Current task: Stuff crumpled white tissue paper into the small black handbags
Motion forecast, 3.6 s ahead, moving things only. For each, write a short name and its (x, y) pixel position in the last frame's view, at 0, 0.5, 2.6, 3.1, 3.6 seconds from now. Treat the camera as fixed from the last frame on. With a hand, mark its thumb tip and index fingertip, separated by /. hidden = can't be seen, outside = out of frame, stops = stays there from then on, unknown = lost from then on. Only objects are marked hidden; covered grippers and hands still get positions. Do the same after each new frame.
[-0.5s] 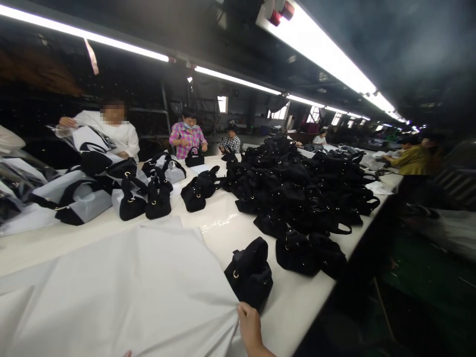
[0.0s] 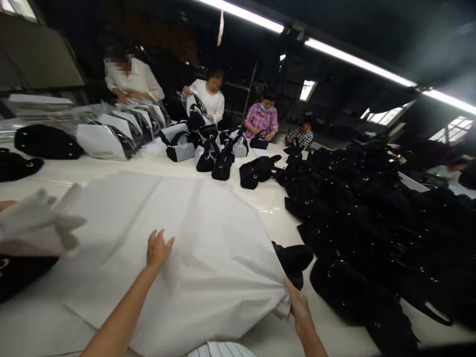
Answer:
white tissue paper sheet: (175, 258) (167, 236) (234, 262) (271, 259) (344, 307)
right hand: (283, 277)/(280, 280) (261, 263)/(259, 267) (255, 249)/(244, 251) (296, 291)/(274, 278) (364, 304)/(356, 309)

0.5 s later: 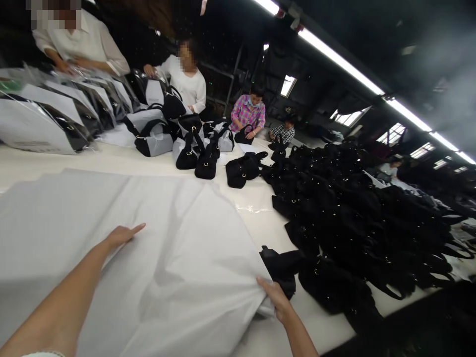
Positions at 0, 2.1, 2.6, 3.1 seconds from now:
white tissue paper sheet: (141, 263) (233, 286) (279, 282) (353, 323)
right hand: (259, 278)/(256, 282) (255, 269)/(243, 272) (307, 318)/(280, 302) (366, 316)/(357, 319)

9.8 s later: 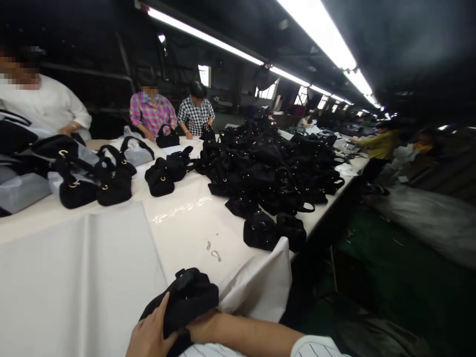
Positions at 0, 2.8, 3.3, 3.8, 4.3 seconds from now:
small black handbag: (182, 305) (192, 311) (182, 320) (186, 316) (180, 327)
white tissue paper sheet: (254, 288) (106, 320) (175, 267) (183, 278) (192, 290)
left hand: (178, 325)/(171, 294) (171, 302)/(173, 291) (158, 299)/(158, 305) (167, 307)/(169, 291) (167, 307)/(165, 293)
right hand: (184, 334)/(166, 323) (153, 309)/(155, 286) (195, 297)/(193, 286) unknown

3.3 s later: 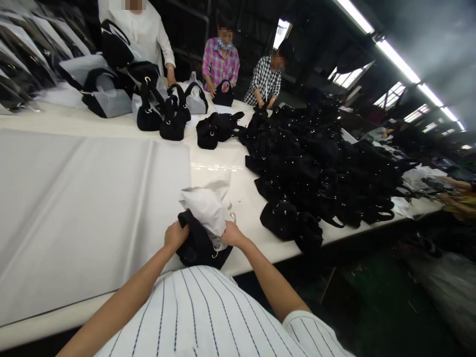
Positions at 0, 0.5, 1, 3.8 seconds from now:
small black handbag: (201, 246) (206, 245) (201, 249) (192, 236)
white tissue paper sheet: (207, 208) (212, 219) (216, 230) hidden
left hand: (188, 223)/(186, 227) (195, 232)/(198, 222) (196, 232)/(196, 222) (178, 241)/(187, 222)

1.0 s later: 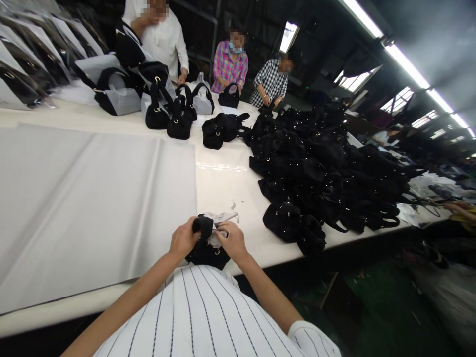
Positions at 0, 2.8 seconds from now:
small black handbag: (205, 246) (196, 232)
left hand: (201, 228)/(200, 219) (183, 237)/(192, 219)
right hand: (216, 232)/(217, 226) (184, 242)/(182, 242)

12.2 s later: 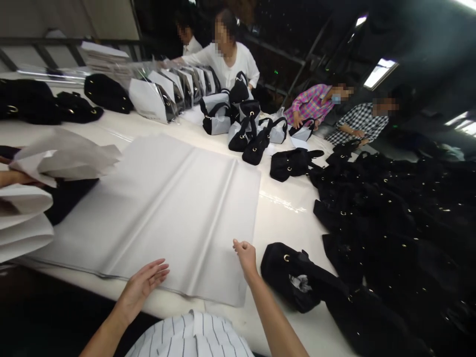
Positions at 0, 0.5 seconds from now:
left hand: (161, 267)/(164, 260) (134, 252)/(138, 248)
right hand: (235, 236)/(236, 244) (224, 220)/(228, 214)

